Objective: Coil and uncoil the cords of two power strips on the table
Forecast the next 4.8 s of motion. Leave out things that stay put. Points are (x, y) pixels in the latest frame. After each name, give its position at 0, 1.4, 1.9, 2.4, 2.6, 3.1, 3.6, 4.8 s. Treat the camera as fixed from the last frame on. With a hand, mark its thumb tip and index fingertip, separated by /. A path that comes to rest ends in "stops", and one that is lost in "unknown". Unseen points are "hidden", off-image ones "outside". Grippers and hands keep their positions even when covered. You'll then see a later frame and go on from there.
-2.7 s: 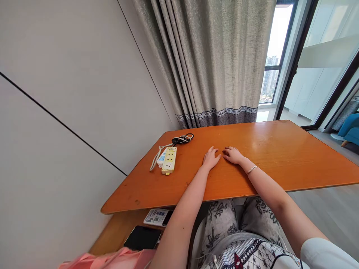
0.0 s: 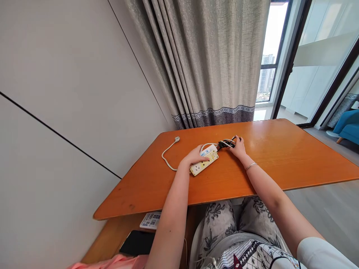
yellow power strip with black cord: (204, 164) (191, 169) (192, 169) (190, 170) (190, 170) (192, 168) stops
white power strip with white cord: (208, 151) (196, 156) (197, 156) (195, 154) (195, 154) (196, 155) stops
left hand: (209, 159)/(207, 146) (222, 152)/(220, 145) (222, 154)/(223, 153) (216, 145)/(214, 146) (216, 145)/(216, 145) (215, 146)/(216, 146) (220, 153)/(220, 143) (223, 152)/(220, 148)
right hand: (228, 147)/(236, 135) (224, 141)/(224, 149) unknown

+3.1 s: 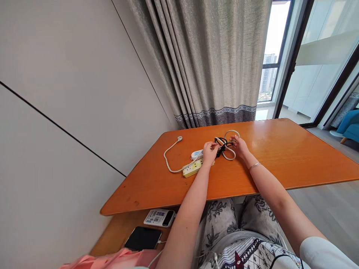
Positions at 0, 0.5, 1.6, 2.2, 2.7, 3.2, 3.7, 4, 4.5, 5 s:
left hand: (217, 145)/(218, 146) (222, 152)/(221, 143) (225, 151)/(221, 147) (223, 148)/(218, 143) (224, 150)/(224, 149) (227, 158)/(228, 151) (222, 153)/(223, 151) (218, 145)/(218, 149) (209, 140)/(210, 146) (193, 140)/(198, 147)
right hand: (233, 135)/(230, 138) (233, 141)/(234, 132) (244, 138)/(245, 135) (253, 130)/(255, 131) (258, 130)/(256, 132) (257, 128)/(253, 130) (261, 128)/(254, 129) (265, 128)/(254, 127) (256, 128)/(255, 126) (250, 128)/(249, 127)

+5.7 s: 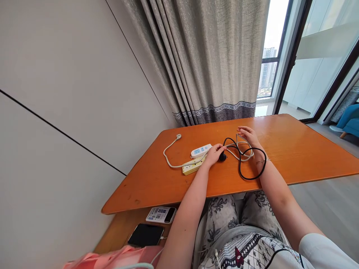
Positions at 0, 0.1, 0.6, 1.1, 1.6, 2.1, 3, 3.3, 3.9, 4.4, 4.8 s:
yellow power strip with black cord: (194, 166) (194, 166) (192, 167) (202, 163) (208, 163) (202, 157) (191, 164) (212, 165) (215, 173) (223, 182) (220, 180)
left hand: (226, 146)/(225, 150) (226, 147)/(226, 149) (216, 158)/(218, 157) (213, 140)/(213, 142) (205, 133)/(202, 134) (186, 130)/(183, 134) (182, 136)/(180, 139) (212, 142)/(209, 142) (210, 134)/(209, 139) (236, 152)/(236, 154) (232, 148)/(236, 153)
right hand: (239, 129)/(239, 128) (239, 130)/(239, 128) (238, 131)/(238, 129) (236, 133)/(236, 131) (236, 137)/(233, 132) (247, 136)/(243, 136) (274, 137)/(280, 132) (240, 151)/(240, 134) (238, 165)/(235, 160) (230, 167)/(233, 170) (243, 171)/(241, 165)

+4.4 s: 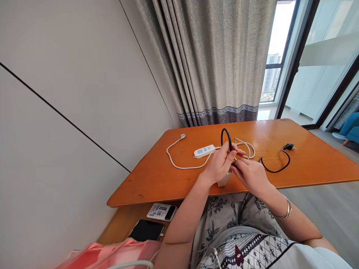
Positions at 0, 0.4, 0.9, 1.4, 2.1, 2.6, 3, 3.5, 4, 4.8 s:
yellow power strip with black cord: (224, 179) (221, 178) (221, 186) (223, 197) (226, 197) (218, 181) (224, 192) (220, 199) (223, 199) (217, 180)
left hand: (237, 151)/(237, 153) (234, 148)/(237, 153) (226, 149)/(228, 163) (228, 150)/(230, 163) (208, 143)/(212, 160) (205, 140)/(213, 152) (224, 155)/(234, 156) (224, 158)/(235, 169) (212, 153)/(216, 165) (202, 146)/(212, 145)
right hand: (231, 166)/(234, 170) (243, 170)/(241, 164) (238, 149)/(232, 147) (237, 149)/(231, 150) (237, 159)/(231, 154) (238, 173)/(236, 172) (228, 163)/(227, 156) (229, 159)/(230, 142) (242, 151)/(232, 147) (239, 172)/(229, 165)

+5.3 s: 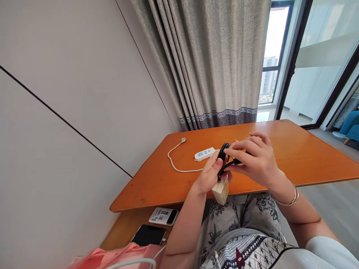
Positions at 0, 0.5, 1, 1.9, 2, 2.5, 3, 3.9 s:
yellow power strip with black cord: (220, 191) (226, 202) (226, 196) (223, 183) (221, 183) (221, 181) (233, 162) (239, 158)
left hand: (222, 158)/(232, 157) (221, 158)/(224, 169) (228, 155)/(228, 166) (196, 131)/(205, 149) (193, 131)/(202, 148) (180, 132)/(191, 145) (198, 137)/(201, 151) (224, 147)/(223, 162)
right hand: (225, 163)/(224, 153) (236, 149)/(229, 133) (235, 144)/(237, 148) (226, 176)/(224, 163) (225, 182)/(223, 163) (225, 196)/(218, 181) (245, 166)/(246, 144) (239, 149)/(232, 142)

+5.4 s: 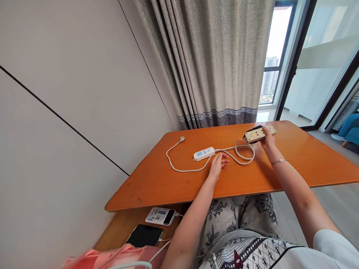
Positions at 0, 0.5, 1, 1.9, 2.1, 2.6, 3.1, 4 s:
yellow power strip with black cord: (260, 134) (269, 134) stops
left hand: (222, 150)/(226, 156) (231, 162)/(230, 165) (234, 166)/(233, 169) (235, 169)/(235, 172) stops
right hand: (262, 128)/(264, 129) (270, 130)/(274, 131) unknown

